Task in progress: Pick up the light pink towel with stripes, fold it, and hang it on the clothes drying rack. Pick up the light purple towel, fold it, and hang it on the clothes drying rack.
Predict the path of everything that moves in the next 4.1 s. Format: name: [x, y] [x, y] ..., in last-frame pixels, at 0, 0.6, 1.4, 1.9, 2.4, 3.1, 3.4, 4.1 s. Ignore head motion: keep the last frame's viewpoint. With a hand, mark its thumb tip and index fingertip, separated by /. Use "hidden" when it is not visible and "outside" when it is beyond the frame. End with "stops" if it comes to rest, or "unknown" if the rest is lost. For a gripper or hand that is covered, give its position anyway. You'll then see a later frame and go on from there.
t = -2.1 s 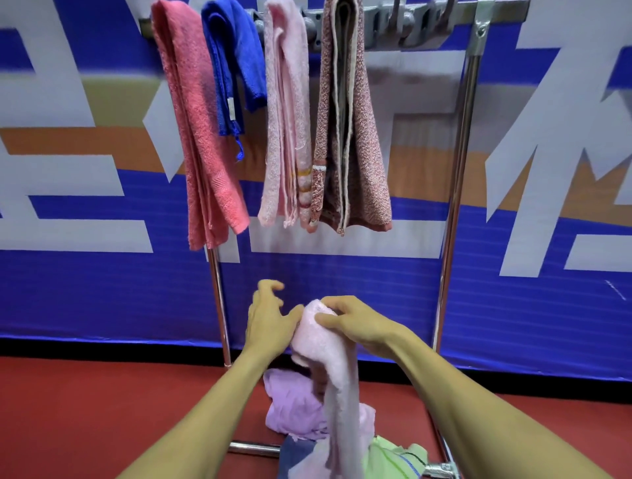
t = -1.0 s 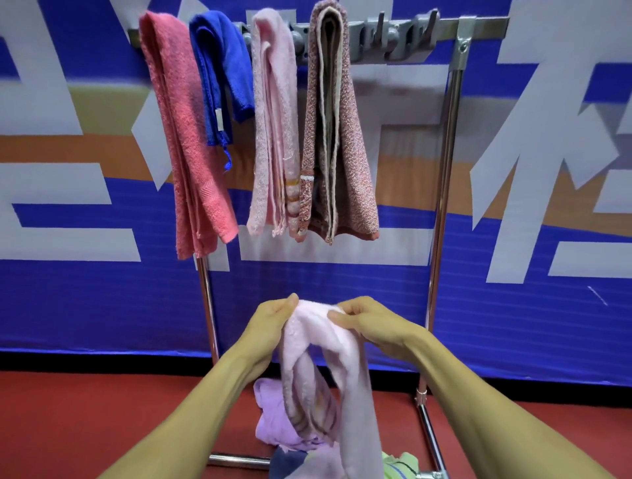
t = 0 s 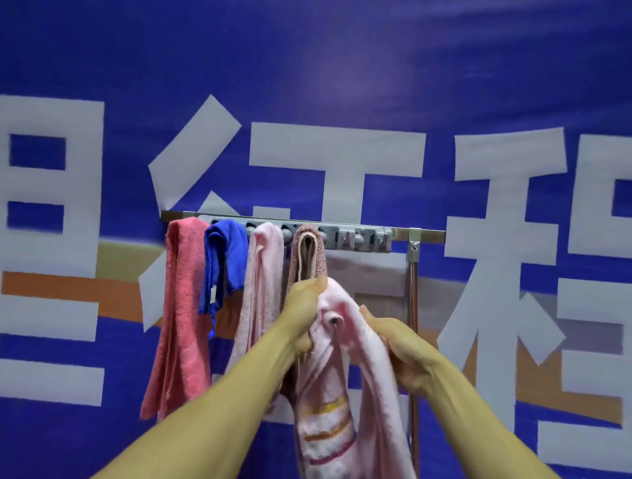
light pink towel with yellow and red stripes: [346, 385] [351, 305] [349, 329] [333, 348] stops
left hand: [325, 280]/[336, 288] [335, 223]/[346, 227] [335, 272]/[338, 271] [293, 403]/[302, 407] outside outside outside outside
right hand: [356, 309]/[340, 333] [345, 222]/[343, 235] [355, 279]/[358, 287] [315, 401]/[314, 415] outside outside outside outside

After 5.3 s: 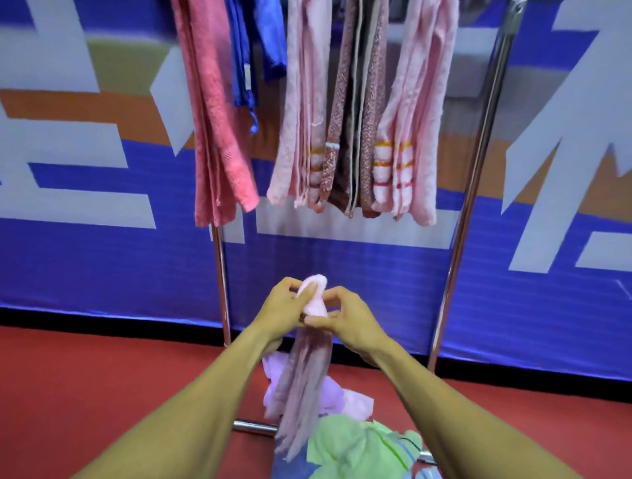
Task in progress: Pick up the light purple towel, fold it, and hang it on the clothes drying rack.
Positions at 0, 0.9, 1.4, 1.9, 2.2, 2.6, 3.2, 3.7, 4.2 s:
light purple towel: [306, 365] [331, 368] [303, 375] [304, 373] [320, 391] [301, 386] [324, 397] [322, 384] [302, 367]
left hand: [319, 286]/[310, 293] [316, 345]/[310, 336] [311, 294]/[307, 307] [309, 283]/[298, 279] [304, 298]/[308, 303] [318, 316]/[318, 299] [303, 301]/[314, 295] [302, 291]/[305, 301] [236, 281]/[238, 280]
right hand: [302, 319]/[315, 306] [343, 288]/[342, 298] [318, 296]/[324, 307] [325, 299]/[315, 307] [321, 307]/[321, 301] [330, 306]/[322, 313] [336, 313]/[328, 308] [331, 306]/[344, 317] [356, 316]/[364, 326]

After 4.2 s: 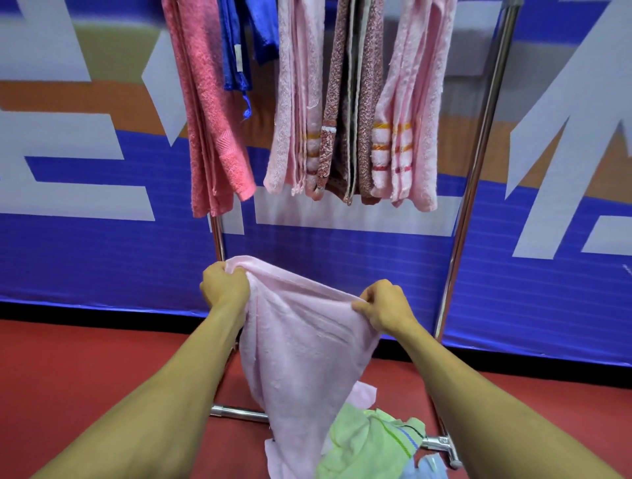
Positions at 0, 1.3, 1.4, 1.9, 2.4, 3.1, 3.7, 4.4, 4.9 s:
light purple towel: [301, 356] [323, 380] [323, 380] [302, 368] [310, 358] [312, 367] [314, 376] [309, 370] [311, 312]
left hand: [235, 272]/[238, 271] [335, 278]/[343, 289] [339, 287]/[342, 290] [277, 277]/[297, 279] [272, 256]/[275, 264] [280, 274]/[278, 285] [317, 278]/[314, 289] [309, 279]/[312, 281] [303, 154]/[297, 162]
right hand: [356, 305]/[365, 315] [325, 288]/[334, 295] [322, 287]/[332, 294] [345, 309]/[370, 315] [353, 272]/[355, 269] [350, 275]/[360, 287] [329, 287]/[326, 298] [333, 284]/[340, 288] [337, 150]/[351, 161]

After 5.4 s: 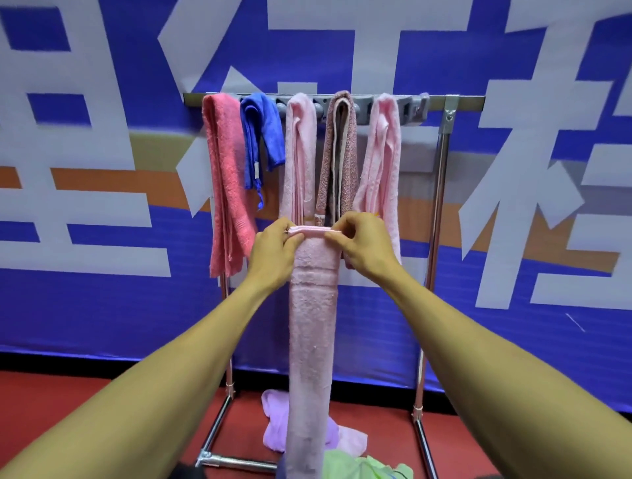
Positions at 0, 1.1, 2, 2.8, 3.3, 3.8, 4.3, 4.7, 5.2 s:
light purple towel: [311, 356] [306, 395] [315, 377] [321, 370] [341, 313] [420, 213] [436, 161] [421, 186] [407, 214]
left hand: [300, 233]/[295, 240] [299, 322]/[296, 317] [302, 328]/[297, 340] [301, 325]/[292, 338] [329, 263]/[341, 277] [411, 158]/[424, 161] [411, 99]/[425, 101] [403, 123]/[407, 134] [405, 161]/[405, 155]
right hand: [325, 232]/[333, 237] [310, 354]/[315, 364] [321, 374]/[344, 369] [327, 348]/[351, 359] [367, 266]/[354, 271] [427, 150]/[410, 161] [436, 89]/[424, 100] [416, 136]/[422, 142] [429, 157]/[432, 170]

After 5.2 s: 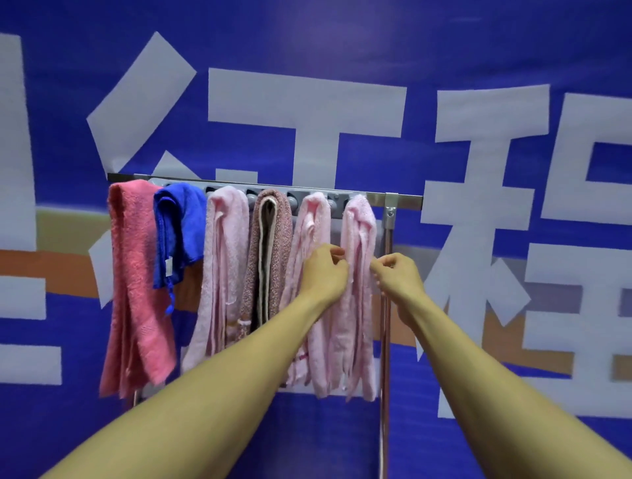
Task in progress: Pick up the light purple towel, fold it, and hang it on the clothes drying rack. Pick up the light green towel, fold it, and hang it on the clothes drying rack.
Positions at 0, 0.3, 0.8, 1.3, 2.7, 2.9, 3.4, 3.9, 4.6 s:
left hand: [341, 262]/[343, 253] [313, 330]/[322, 323] outside outside outside outside outside outside [171, 457]/[172, 465]
right hand: [367, 258]/[371, 273] [328, 329]/[335, 351] outside outside outside outside outside outside outside

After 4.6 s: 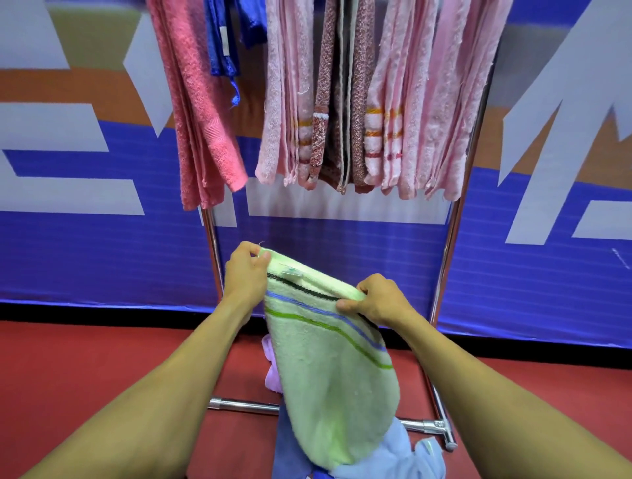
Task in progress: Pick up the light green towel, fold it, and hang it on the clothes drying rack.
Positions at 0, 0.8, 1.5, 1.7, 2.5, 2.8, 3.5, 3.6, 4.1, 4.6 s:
light green striped towel: [331, 360] [312, 354] [326, 364] [328, 362] [313, 332] [315, 339] [322, 318] [325, 305] [320, 330] [319, 358]
left hand: [263, 251]/[265, 256] [270, 256]/[266, 251] [320, 274]/[316, 278] [324, 267]/[322, 276] [264, 243]/[268, 242] [271, 254]/[274, 257] [267, 212]/[274, 212] [261, 190]/[267, 189] [269, 223]/[274, 225] [281, 261]/[274, 272]
right hand: [337, 304]/[364, 308] [342, 275]/[345, 264] [320, 275]/[336, 283] [323, 268]/[337, 280] [348, 255]/[354, 259] [353, 263]/[358, 264] [368, 211]/[368, 214] [381, 187]/[379, 189] [371, 215]/[373, 220] [363, 255]/[374, 265]

